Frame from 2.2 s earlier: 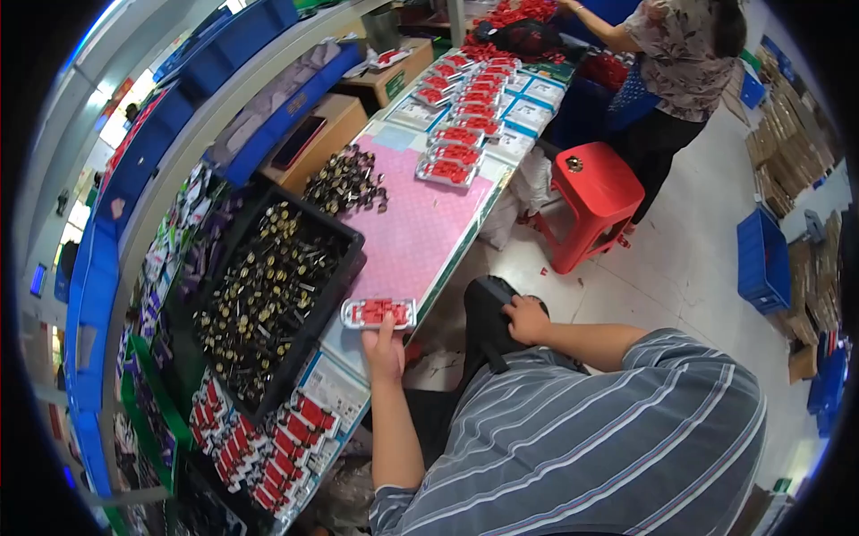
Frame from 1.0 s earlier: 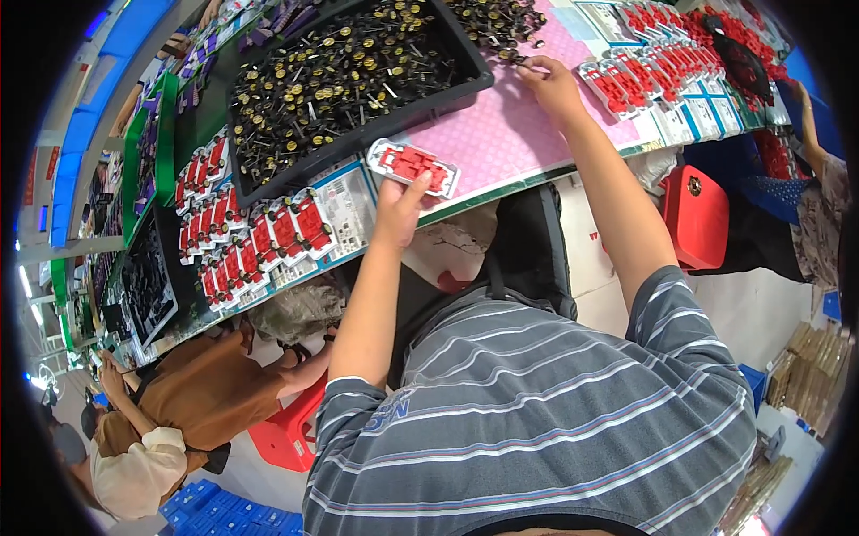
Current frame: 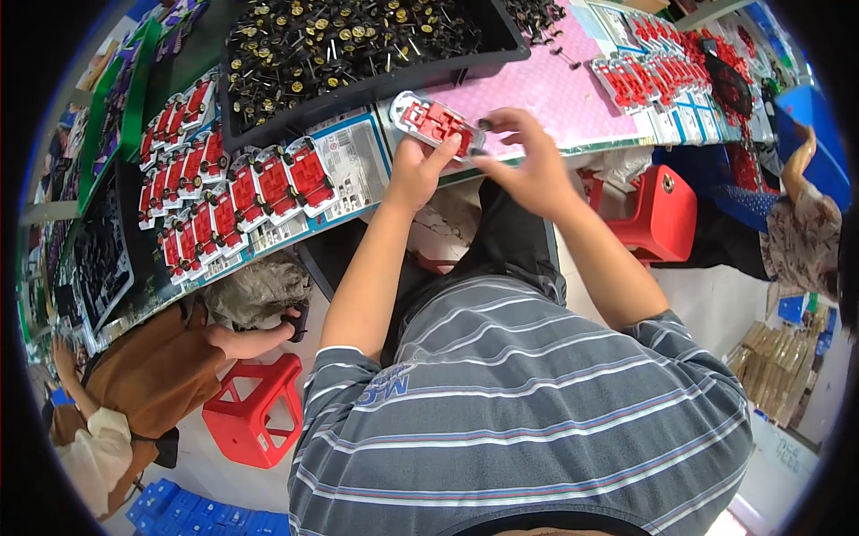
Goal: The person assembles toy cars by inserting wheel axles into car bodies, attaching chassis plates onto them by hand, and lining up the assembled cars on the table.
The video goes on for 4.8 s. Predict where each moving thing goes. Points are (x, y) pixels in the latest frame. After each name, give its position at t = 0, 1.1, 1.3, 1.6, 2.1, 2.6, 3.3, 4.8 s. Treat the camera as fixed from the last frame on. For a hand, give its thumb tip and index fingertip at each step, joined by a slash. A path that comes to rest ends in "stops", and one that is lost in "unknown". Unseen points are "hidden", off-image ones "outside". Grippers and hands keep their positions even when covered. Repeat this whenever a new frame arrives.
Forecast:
white toy car with red interior: (436, 125) (433, 127) (434, 125) (435, 124) (439, 123) (435, 127) (470, 183) (220, 290)
axle with two black wheels: (481, 138) (464, 139) (465, 138) (466, 139) (470, 139) (467, 138) (494, 207) (253, 292)
axle with two black wheels: hidden hidden hidden hidden hidden (435, 44) (473, 150) (205, 272)
left hand: (456, 137)/(456, 126) (456, 138)/(456, 126) (455, 135)/(454, 123) (455, 135)/(457, 124) (465, 139)/(465, 128) (460, 136)/(458, 123) (490, 193)/(490, 178) (222, 291)/(223, 274)
right hand: (479, 161)/(494, 120) (464, 161)/(470, 122) (462, 158)/(469, 117) (467, 165)/(477, 121) (433, 29)/(442, 24) (432, 51)/(435, 37) (478, 173)/(481, 147) (461, 122)/(461, 103)

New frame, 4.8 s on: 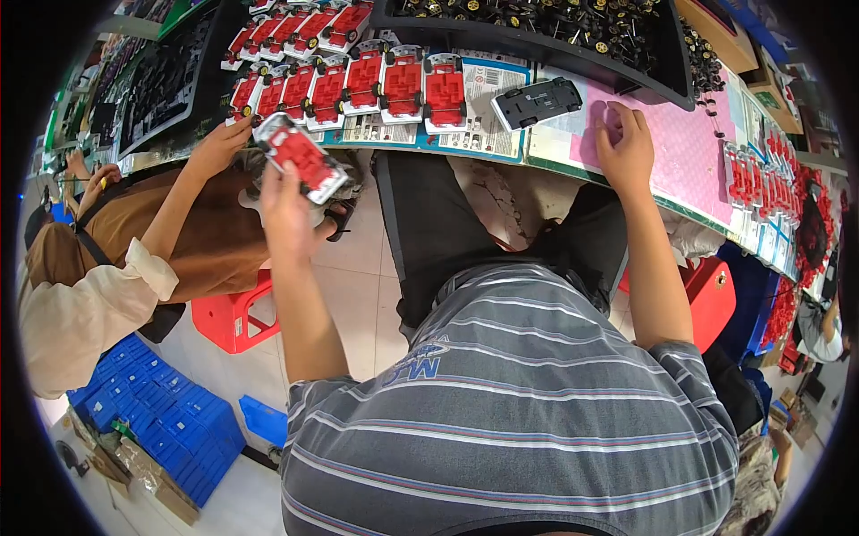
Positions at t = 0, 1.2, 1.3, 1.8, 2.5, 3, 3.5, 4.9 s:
white toy car with red interior: (301, 158) (266, 78) (269, 97) stops
white toy car with red interior: (536, 106) (536, 106) (536, 106) (539, 104) (560, 199) (561, 220) (565, 234) (553, 204)
black chassis plate: (537, 103) (537, 103) (537, 103) (543, 102) (563, 201) (564, 223) (568, 237) (560, 200)
axle with two black wheels: hidden hidden hidden hidden hidden (574, 182) (577, 200) (563, 166)
left hand: (288, 162)/(295, 145) (264, 75)/(242, 74) (290, 66)/(266, 60) (526, 131)/(515, 91) (530, 171)/(573, 181) (542, 192)/(574, 190) (546, 205)/(578, 214) (530, 178)/(564, 182)
right hand: (602, 126)/(610, 109) (606, 131)/(614, 113) (606, 131)/(614, 113) (594, 137)/(602, 121) (563, 220)/(576, 182) (593, 197)/(596, 179) (601, 197)/(603, 193) (557, 268)/(556, 238)

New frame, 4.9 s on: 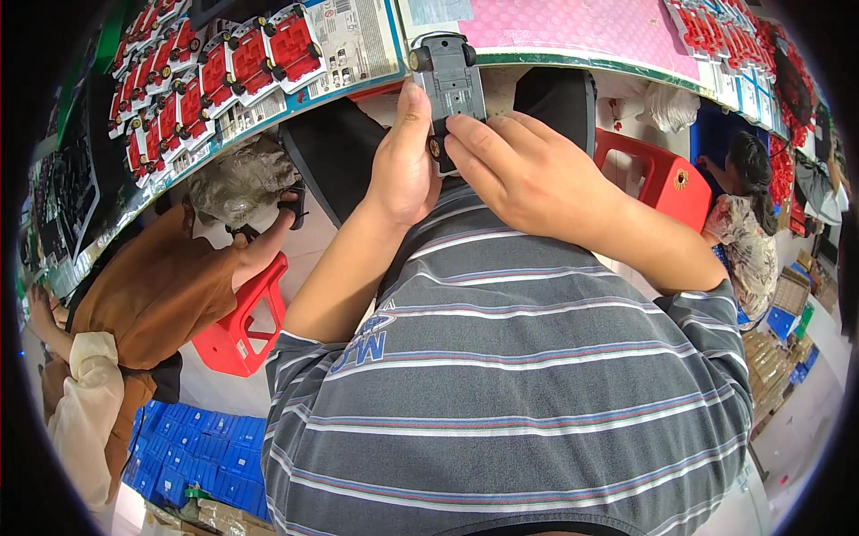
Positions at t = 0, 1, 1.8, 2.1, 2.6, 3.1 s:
white toy car with red interior: (450, 105) (439, 95) (431, 84) (434, 83) (448, 88) (451, 92)
black chassis plate: (452, 96) (435, 55) outside (516, 9) outside outside
axle with two black wheels: (444, 58) (413, 44) (421, 42) (426, 42) (446, 42) (495, 41)
left hand: (406, 87)/(458, 76) (377, 77)/(455, 72) (383, 69)/(451, 70) (387, 68)/(456, 71) (397, 69)/(473, 79) (411, 76)/(474, 83)
right hand: (482, 177)/(464, 143) (497, 115)/(491, 107) (539, 5)/outside (531, 17)/(540, 6) (480, 51)/(470, 25) (525, 49)/(529, 33)

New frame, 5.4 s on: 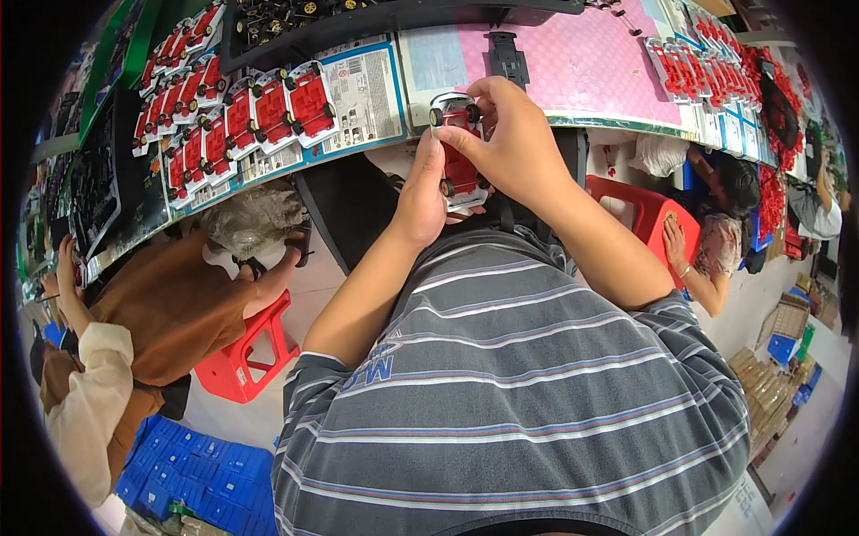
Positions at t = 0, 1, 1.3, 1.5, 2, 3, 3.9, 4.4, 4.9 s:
white toy car with red interior: (459, 151) (437, 145) (443, 151) (438, 151) (434, 144) (471, 155) (188, 195) (162, 181) (169, 172)
black chassis plate: (506, 63) (469, 137) (455, 147) (446, 151) (435, 143) (476, 156) (182, 197) (158, 180) (163, 173)
axle with two black wheels: (455, 115) (422, 108) (431, 113) (424, 113) (418, 107) (481, 120) hidden hidden hidden
left hand: (430, 139)/(459, 123) (403, 136)/(442, 116) (416, 144)/(448, 120) (411, 145)/(441, 119) (432, 142)/(429, 114) (479, 188)/(468, 150) (185, 231)/(192, 222) (156, 204)/(168, 202) (262, 214)/(268, 210)
right hand: (445, 132)/(478, 99) (485, 175)/(499, 129) (469, 182)/(480, 141) (462, 187)/(476, 150) (453, 208)/(463, 150) (484, 117)/(477, 111) (532, 62)/(533, 61) (520, 71)/(521, 67) (557, 107)/(558, 106)

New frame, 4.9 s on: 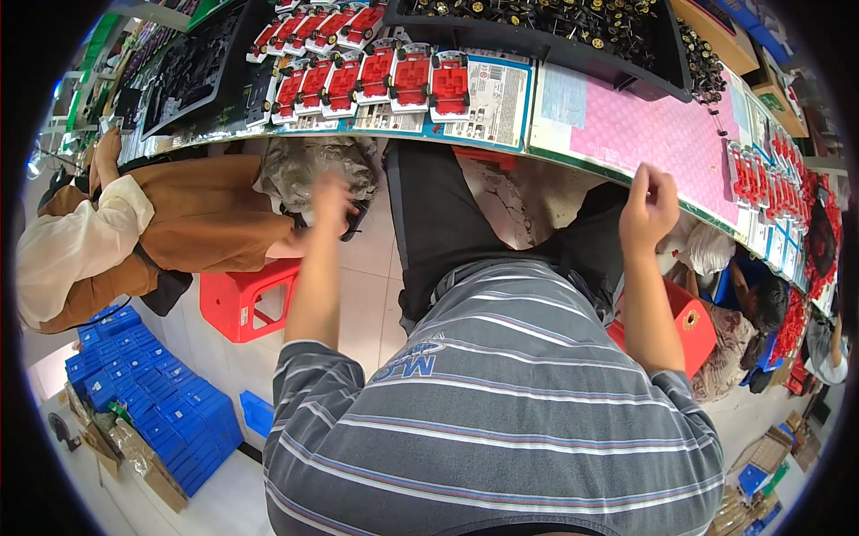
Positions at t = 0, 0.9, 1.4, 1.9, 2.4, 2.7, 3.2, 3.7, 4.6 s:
white toy car with red interior: (737, 173) (737, 173) (737, 173) (737, 173) (734, 164) (707, 173) (548, 170) (562, 165) (518, 166)
axle with two black wheels: hidden (714, 115) (714, 115) (714, 115) (714, 115) (714, 115) (713, 117) (596, 185) (546, 177)
left hand: (334, 176)/(341, 174) (435, 196)/(422, 182) (417, 181)/(419, 156) (414, 167)/(402, 164) (438, 177)/(436, 173) (520, 228)/(522, 224) (551, 168)/(563, 163) (568, 170)/(573, 147) (526, 167)/(537, 153)
right hand: (642, 172)/(642, 171) (500, 269)/(495, 270) (489, 255)/(484, 253) (485, 222)/(488, 213) (727, 187)/(738, 185) (705, 214)/(707, 217) (713, 127)/(716, 119) (586, 210)/(616, 191) (612, 19)/(620, 17)

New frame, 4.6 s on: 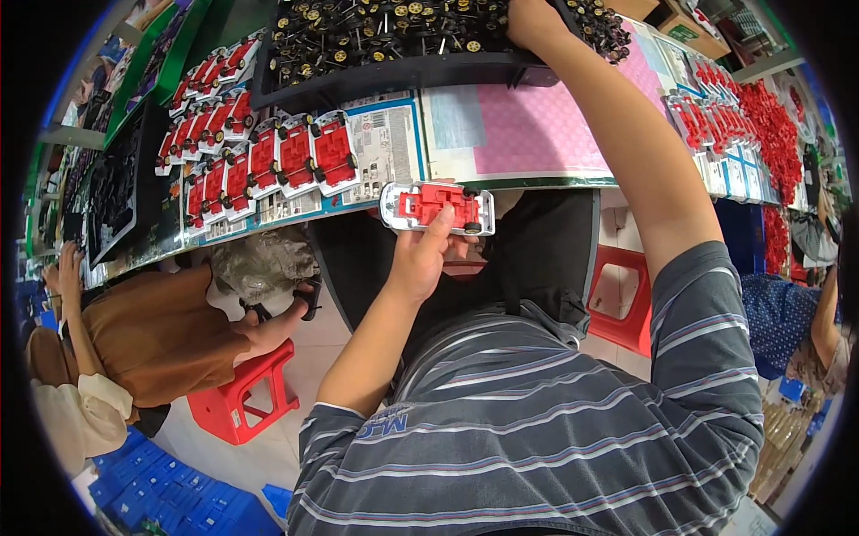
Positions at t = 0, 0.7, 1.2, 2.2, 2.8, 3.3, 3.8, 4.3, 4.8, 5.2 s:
white toy car with red interior: (438, 209) (432, 201) (446, 195) (446, 208) (273, 254) (188, 203) (210, 178) stops
white toy car with red interior: (687, 122) (687, 122) (687, 122) (687, 122) (687, 122) (687, 122) (688, 130) (491, 207) (460, 218) (476, 195)
axle with two black wheels: (471, 210) (470, 200) (481, 198) (482, 244) (300, 261) (190, 220) (211, 194) stops
axle with two black wheels: hidden hidden (489, 40) (419, 208) (253, 241) (191, 176) hidden hidden hidden hidden
axle with two black wheels: hidden hidden hidden hidden hidden hidden hidden hidden (616, 72) (529, 188)
left hand: (445, 208)/(455, 187) (448, 202)/(432, 165) (454, 197)/(459, 174) (468, 232)/(470, 218) (266, 252)/(274, 231) (179, 190)/(191, 189) (173, 194)/(167, 191) (492, 211)/(496, 185) (469, 214)/(471, 200) (491, 198)/(489, 180)
right hand: (504, 16)/(512, 12) (545, 52)/(548, 50) (481, 50)/(484, 42) (435, 235)/(418, 181) (619, 124)/(619, 116) (624, 123)/(625, 118) (687, 155)/(691, 145) (606, 190)/(609, 179) (612, 82)/(616, 72) (537, 210)/(552, 179)

